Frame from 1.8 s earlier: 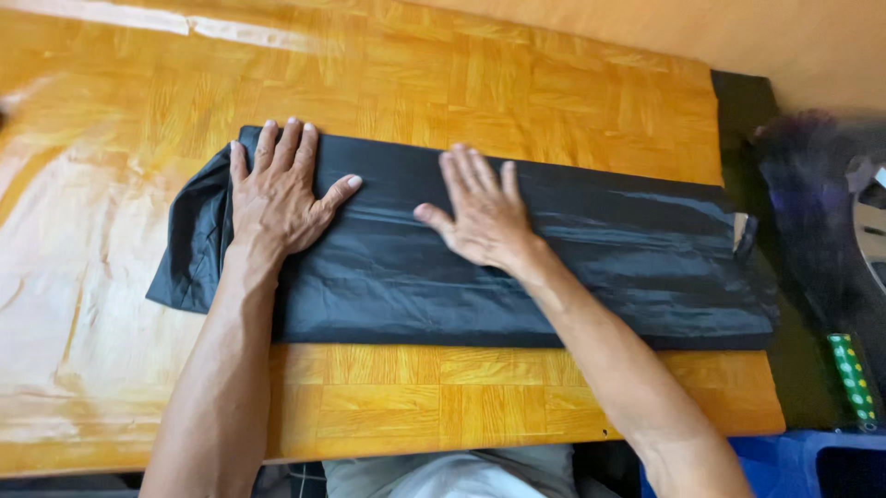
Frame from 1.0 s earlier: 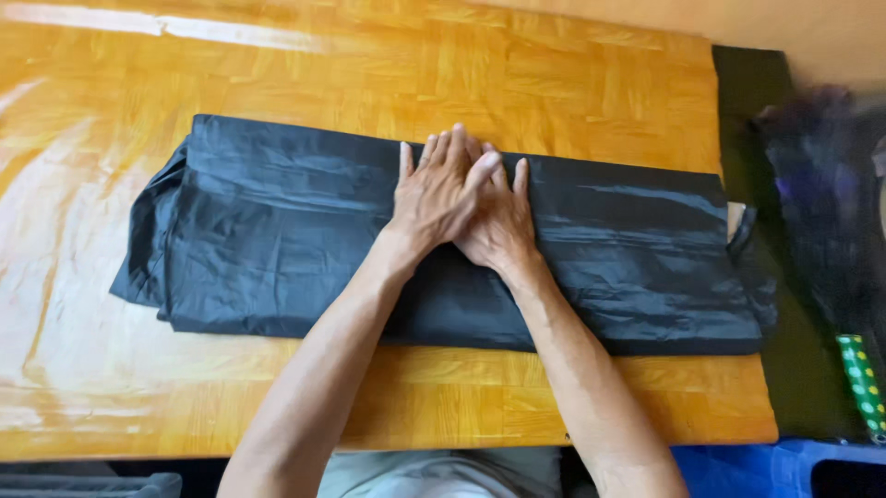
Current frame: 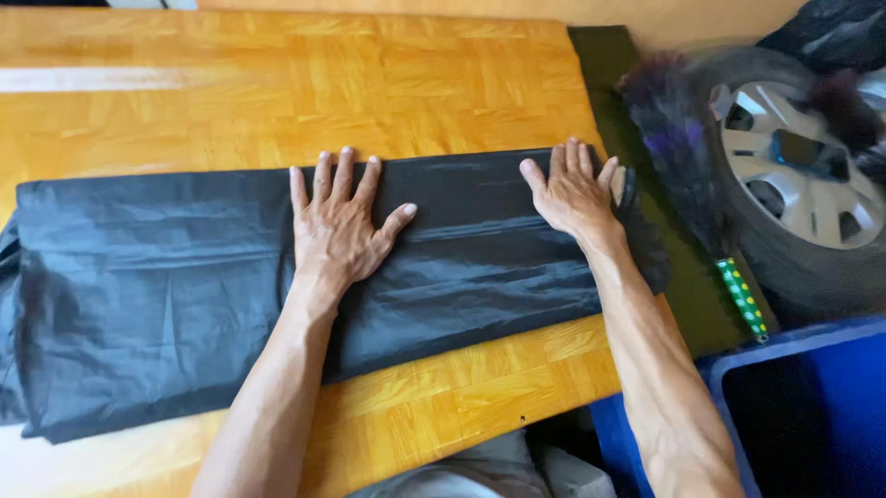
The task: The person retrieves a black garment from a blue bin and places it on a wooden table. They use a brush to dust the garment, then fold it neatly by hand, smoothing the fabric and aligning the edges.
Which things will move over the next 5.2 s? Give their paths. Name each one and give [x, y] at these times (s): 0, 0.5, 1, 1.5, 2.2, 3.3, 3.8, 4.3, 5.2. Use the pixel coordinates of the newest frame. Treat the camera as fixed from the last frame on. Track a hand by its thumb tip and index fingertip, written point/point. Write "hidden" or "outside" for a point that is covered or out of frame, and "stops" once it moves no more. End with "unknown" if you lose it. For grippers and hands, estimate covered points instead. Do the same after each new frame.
left hand: [415, 206]/[377, 162] [395, 205]/[379, 163] [399, 203]/[380, 162] [398, 201]/[379, 163] [416, 209]/[381, 165] [422, 218]/[378, 162] [404, 208]/[379, 162] stops
right hand: [519, 162]/[548, 144] [385, 346]/[410, 253] [588, 279]/[628, 240] [403, 277]/[431, 190] [539, 191]/[566, 162] [528, 165]/[563, 144] [399, 227]/[421, 171] [530, 162]/[573, 139] [481, 278]/[504, 197]

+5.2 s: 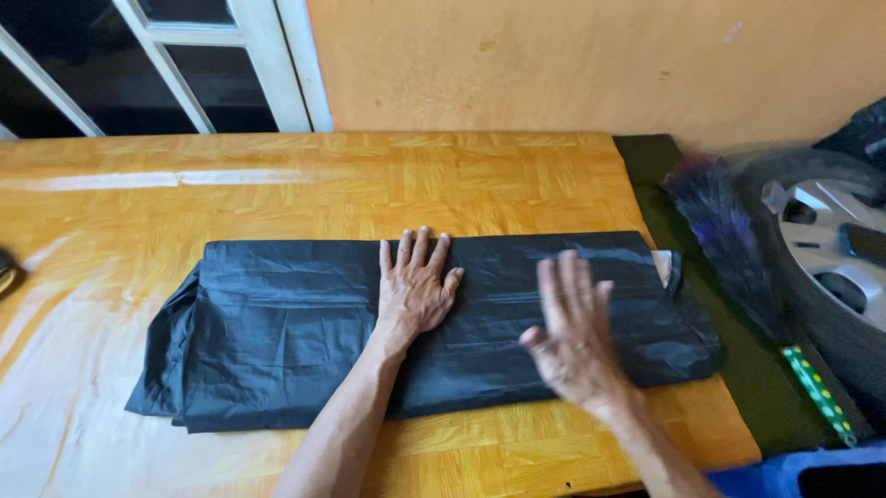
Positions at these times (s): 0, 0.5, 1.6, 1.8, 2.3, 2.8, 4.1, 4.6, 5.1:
black garment: [426, 328] [426, 328] [426, 328] [426, 328] [426, 328] [407, 326] [415, 362] [425, 362] [425, 362]
left hand: [462, 273]/[447, 238] [466, 275]/[449, 243] [349, 255]/[323, 232] [290, 252]/[263, 234] [450, 374]/[439, 334] [451, 382]/[435, 341] [450, 416]/[433, 366] [437, 419]/[427, 380] [439, 417]/[424, 384]
right hand: [526, 333]/[548, 268] [597, 359]/[627, 309] [446, 277]/[451, 247] [445, 276]/[450, 247] [445, 278]/[451, 248] [417, 264]/[419, 226] [451, 375]/[437, 378] [452, 382]/[439, 391] [449, 394]/[442, 400]

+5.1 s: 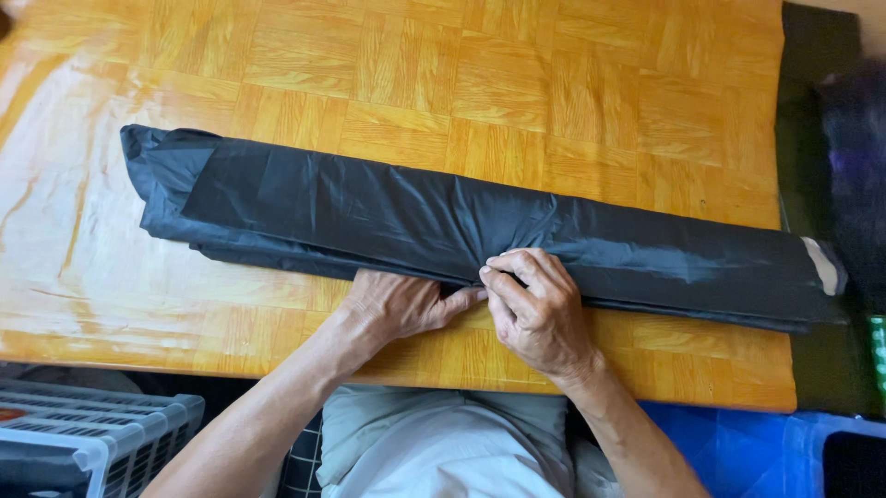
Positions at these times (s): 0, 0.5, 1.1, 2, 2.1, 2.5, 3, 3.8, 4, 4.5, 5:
left hand: [474, 294]/[461, 256] [393, 289]/[371, 245] [188, 251]/[128, 230] [454, 276]/[465, 259] [445, 267]/[465, 259] [450, 278]/[473, 265] [469, 292]/[473, 266] [468, 293]/[478, 271] [457, 287]/[480, 275] [451, 285]/[477, 279] [460, 289]/[467, 283]
right hand: [493, 274]/[483, 278] [479, 277]/[478, 277] [483, 275]/[477, 281] [467, 319]/[469, 299] [467, 331]/[472, 307] [508, 299]/[539, 269] [626, 318]/[678, 333] [572, 296]/[587, 238] [583, 290]/[587, 234] [591, 290]/[584, 233] [456, 241]/[445, 191]

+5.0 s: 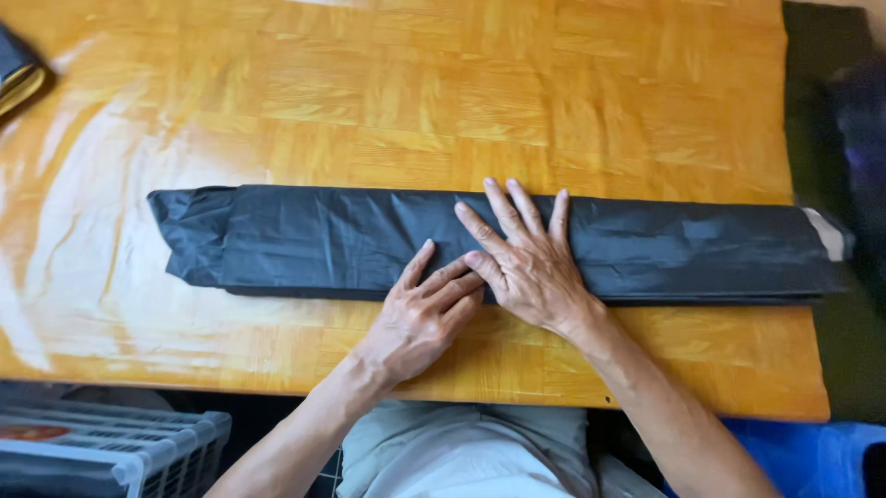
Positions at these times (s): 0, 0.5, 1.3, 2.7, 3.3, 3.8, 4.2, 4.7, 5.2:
black garment: [491, 246] [489, 239] [502, 231] [492, 236] [493, 235] [488, 236] [484, 234] stops
left hand: [472, 304]/[479, 298] [423, 285]/[426, 285] [487, 235]/[465, 172] [397, 216]/[330, 154] [357, 204]/[296, 146] [346, 213]/[286, 138] [308, 179]/[282, 133] [304, 185]/[266, 130] [317, 212]/[299, 144]
right hand: [466, 258]/[454, 210] [456, 263]/[450, 205] [460, 253]/[452, 204] [393, 251]/[403, 167] [392, 251]/[403, 167] [390, 262]/[404, 167] stops

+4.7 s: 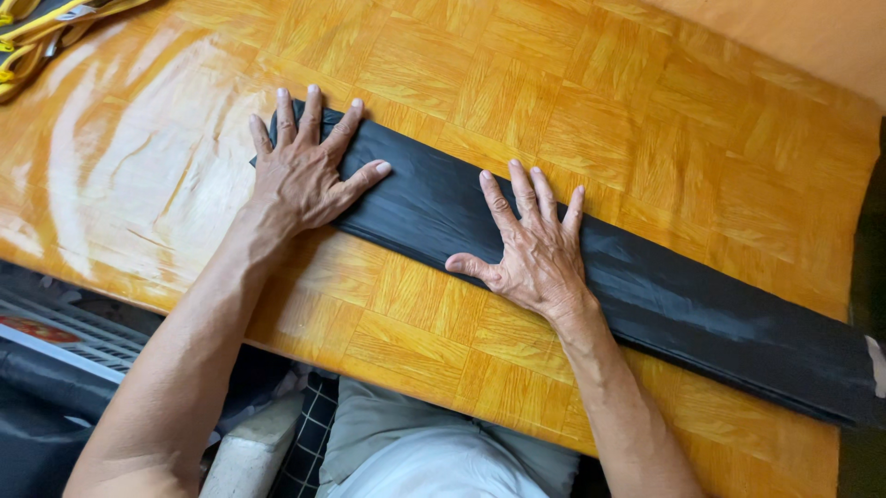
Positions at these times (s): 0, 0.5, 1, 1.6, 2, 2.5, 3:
black garment: [543, 260] [545, 260] [543, 259] [533, 249] [516, 249] [511, 241] [530, 247]
left hand: [387, 167]/[362, 103] [392, 196]/[391, 125] [453, 218]/[387, 152] [457, 227]/[383, 156] [460, 228]/[384, 156] stops
right hand: [449, 267]/[483, 175] [446, 268]/[483, 177] [446, 269]/[481, 176] [485, 181]/[501, 110] [409, 146]/[424, 72] [349, 113]/[363, 60] [468, 159]/[498, 100]

